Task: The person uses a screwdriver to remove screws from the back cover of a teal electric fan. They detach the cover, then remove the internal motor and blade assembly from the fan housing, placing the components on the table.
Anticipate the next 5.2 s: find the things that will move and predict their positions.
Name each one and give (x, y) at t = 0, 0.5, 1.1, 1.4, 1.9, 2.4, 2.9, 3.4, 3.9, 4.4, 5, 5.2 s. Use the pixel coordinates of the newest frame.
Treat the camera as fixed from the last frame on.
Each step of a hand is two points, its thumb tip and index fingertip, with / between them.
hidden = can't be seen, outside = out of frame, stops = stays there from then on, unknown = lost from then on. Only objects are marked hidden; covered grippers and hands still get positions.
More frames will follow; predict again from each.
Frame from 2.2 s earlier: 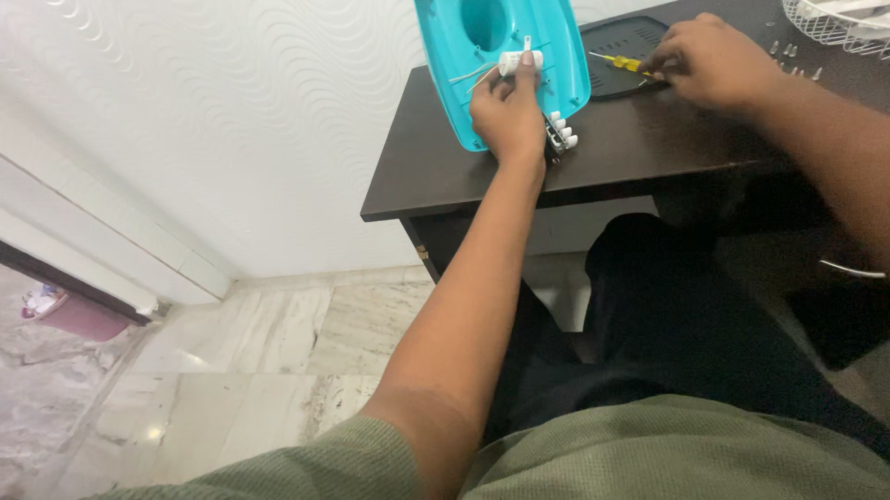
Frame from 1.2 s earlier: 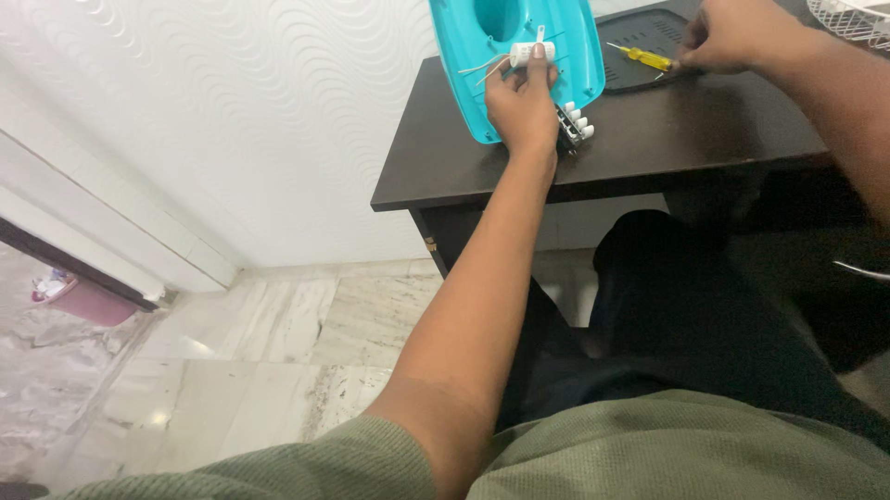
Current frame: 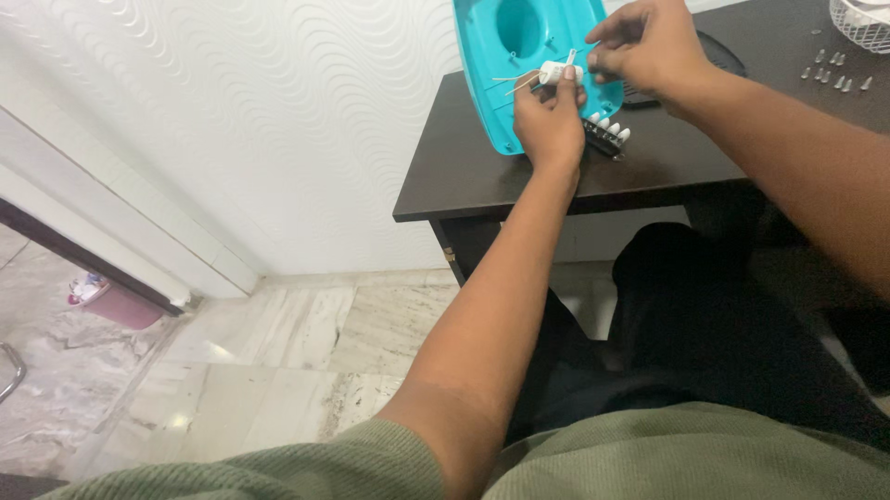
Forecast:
white capacitor with wires: (560, 74) (530, 74) (521, 68) (499, 51) (525, 65) (528, 73) (532, 74) (554, 86) (550, 84) (552, 76) (562, 15) (555, 23)
black switch with white buttons: (605, 135) (588, 133) (639, 80) (640, 84) (665, 82) stops
small metal screw: hidden hidden hidden hidden hidden hidden hidden (578, 82) (574, 80) (576, 74) (576, 37) (576, 24)
left hand: (570, 70)/(553, 71) (534, 70)/(520, 75) (525, 66)/(513, 67) (501, 50)/(492, 51) (527, 64)/(520, 64) (530, 74)/(518, 68) (536, 74)/(523, 72) (568, 88)/(551, 83) (558, 90)/(545, 74) (561, 85)/(550, 64) (542, 62)/outside (538, 46)/(544, 36)
right hand: (594, 57)/(593, 40) (591, 163)/(599, 111) (639, 90)/(658, 71) (643, 61)/(647, 53) (548, 155)/(544, 138) (549, 153)/(544, 133) (552, 144)/(548, 126) (579, 86)/(579, 72) (579, 84)/(581, 77) (579, 75)/(577, 64) (587, 4)/(591, 2) (588, 19)/(588, 24)

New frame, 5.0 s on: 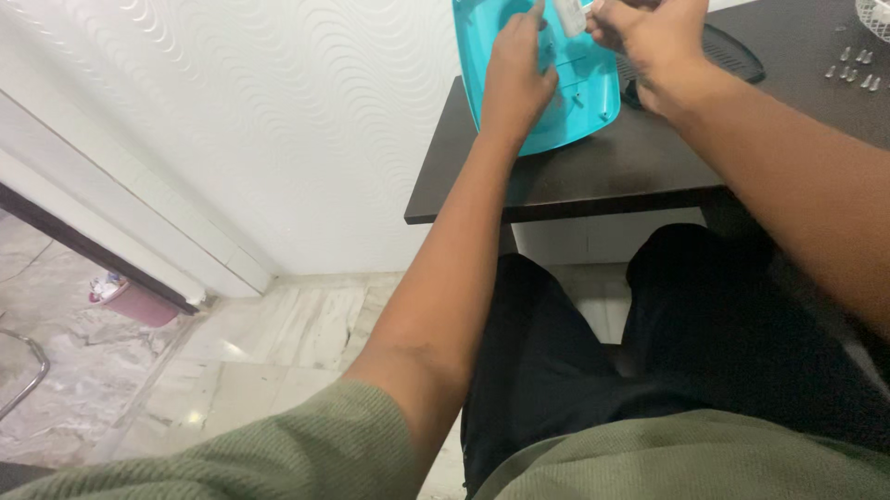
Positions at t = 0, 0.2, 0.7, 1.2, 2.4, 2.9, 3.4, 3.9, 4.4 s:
teal plastic fan base: (545, 58) (543, 59) (544, 73) (549, 78) (547, 74) stops
white capacitor with wires: (569, 15) (562, 23) (545, 57) (549, 70) (549, 59) (540, 61) stops
yellow screwdriver: (686, 73) (686, 73) (686, 73) (686, 73) (686, 73) (686, 73) (686, 73) (686, 73) (683, 44)
small metal screw: (583, 37) (583, 24) (565, 55) (565, 63) (567, 62) (558, 63) stops
left hand: (549, 63)/outside (545, 46)/(551, 36) (572, 72)/(543, 8) (566, 73)/(548, 48) (559, 78)/(537, 33) (551, 82)/(524, 40) (545, 74)/(520, 35) stops
right hand: (594, 5)/(598, 2) (595, 19)/(595, 24) (570, 54)/(568, 49) (567, 66)/(565, 61) (571, 58)/(571, 59) (562, 62)/(563, 56) (564, 62)/(562, 57) (563, 61)/(565, 56) (623, 24)/(632, 23)

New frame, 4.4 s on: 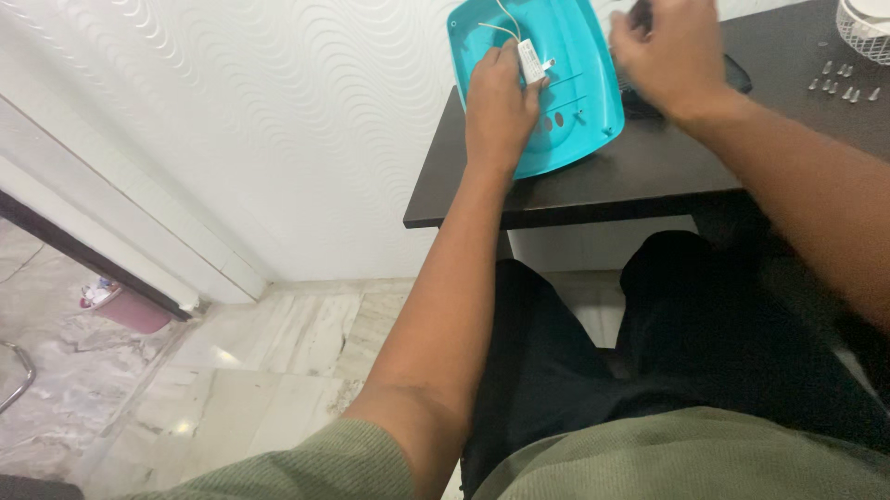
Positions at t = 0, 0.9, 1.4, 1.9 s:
yellow screwdriver: (674, 52) (671, 11) (610, 43) (601, 47)
right hand: (617, 26)/(625, 25) (692, 17)/(695, 15) (637, 47)/(635, 33) (633, 53)/(629, 32)

